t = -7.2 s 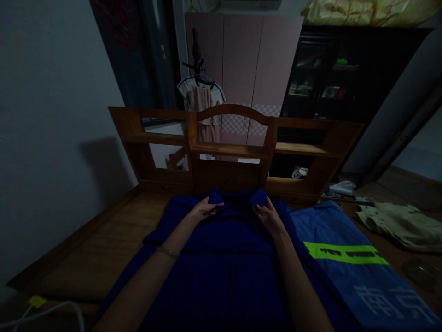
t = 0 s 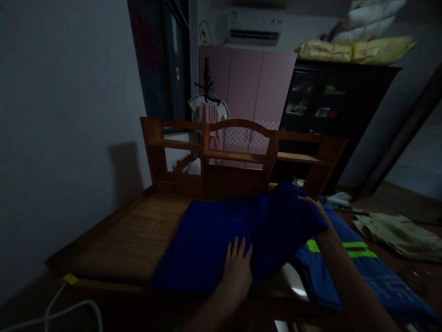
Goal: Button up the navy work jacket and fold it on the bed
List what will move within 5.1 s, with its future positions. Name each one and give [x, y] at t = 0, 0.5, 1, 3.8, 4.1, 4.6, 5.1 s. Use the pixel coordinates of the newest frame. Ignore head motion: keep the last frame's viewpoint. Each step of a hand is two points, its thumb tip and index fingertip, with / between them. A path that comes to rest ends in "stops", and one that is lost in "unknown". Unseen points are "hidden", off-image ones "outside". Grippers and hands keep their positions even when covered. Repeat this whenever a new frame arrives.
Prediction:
navy work jacket with reflective stripes: [238, 238] [214, 248] [199, 253] [341, 253] stops

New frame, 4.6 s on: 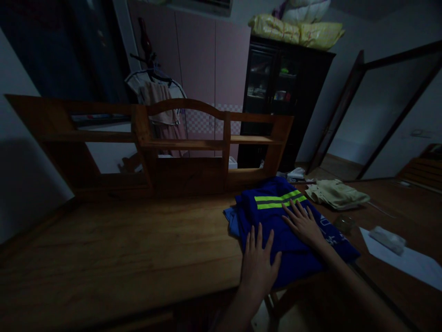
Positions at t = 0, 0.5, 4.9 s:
navy work jacket with reflective stripes: [290, 229] [290, 229] [151, 251]
right hand: [286, 220]/[285, 205] [283, 213]/[280, 200] [223, 185]/[221, 183]

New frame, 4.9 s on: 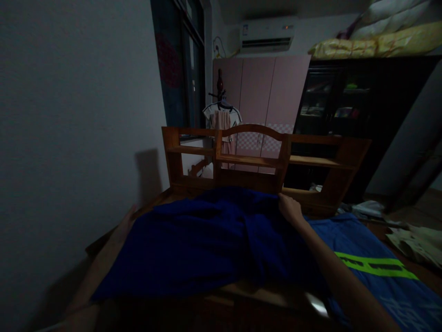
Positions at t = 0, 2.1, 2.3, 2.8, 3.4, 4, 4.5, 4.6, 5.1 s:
navy work jacket with reflective stripes: [218, 242] [259, 253] [255, 250] [258, 250] stops

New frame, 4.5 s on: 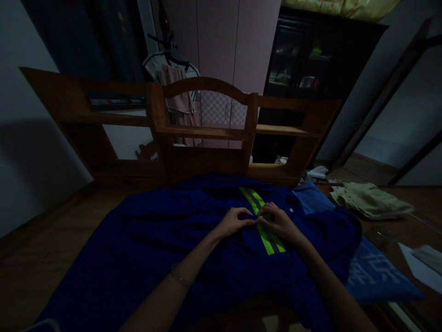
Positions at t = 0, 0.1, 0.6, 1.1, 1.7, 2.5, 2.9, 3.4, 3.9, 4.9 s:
left hand: [256, 223]/[255, 218] [256, 222]/[255, 218] [255, 217]/[254, 215] [255, 216]/[256, 209] [246, 224]/[240, 218] [219, 226]/[218, 217] [217, 224]/[219, 222] [219, 223]/[221, 221] [222, 217]/[223, 214] [217, 218]/[211, 214]
right hand: [258, 220]/[259, 217] [258, 220]/[259, 217] [260, 217]/[261, 219] [261, 217]/[257, 216] [270, 211]/[269, 214] [227, 221]/[223, 213] [224, 225]/[224, 221] [223, 223]/[223, 222] [227, 218]/[228, 220] [233, 211]/[229, 210]

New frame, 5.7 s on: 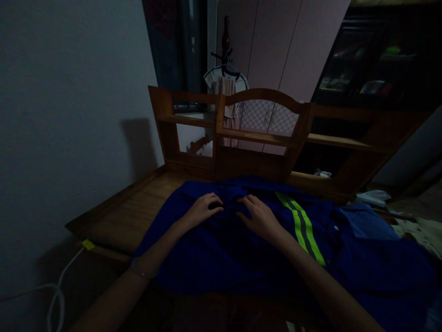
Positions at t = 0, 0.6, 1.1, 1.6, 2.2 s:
left hand: [223, 209]/[224, 206] [231, 192]/[231, 189] [239, 205]/[237, 207] [238, 208]/[237, 207] [237, 209]/[236, 207]
right hand: [241, 214]/[239, 202] [241, 206]/[241, 203] [242, 208]/[241, 207] [241, 207]/[240, 205] [241, 210]/[240, 211]

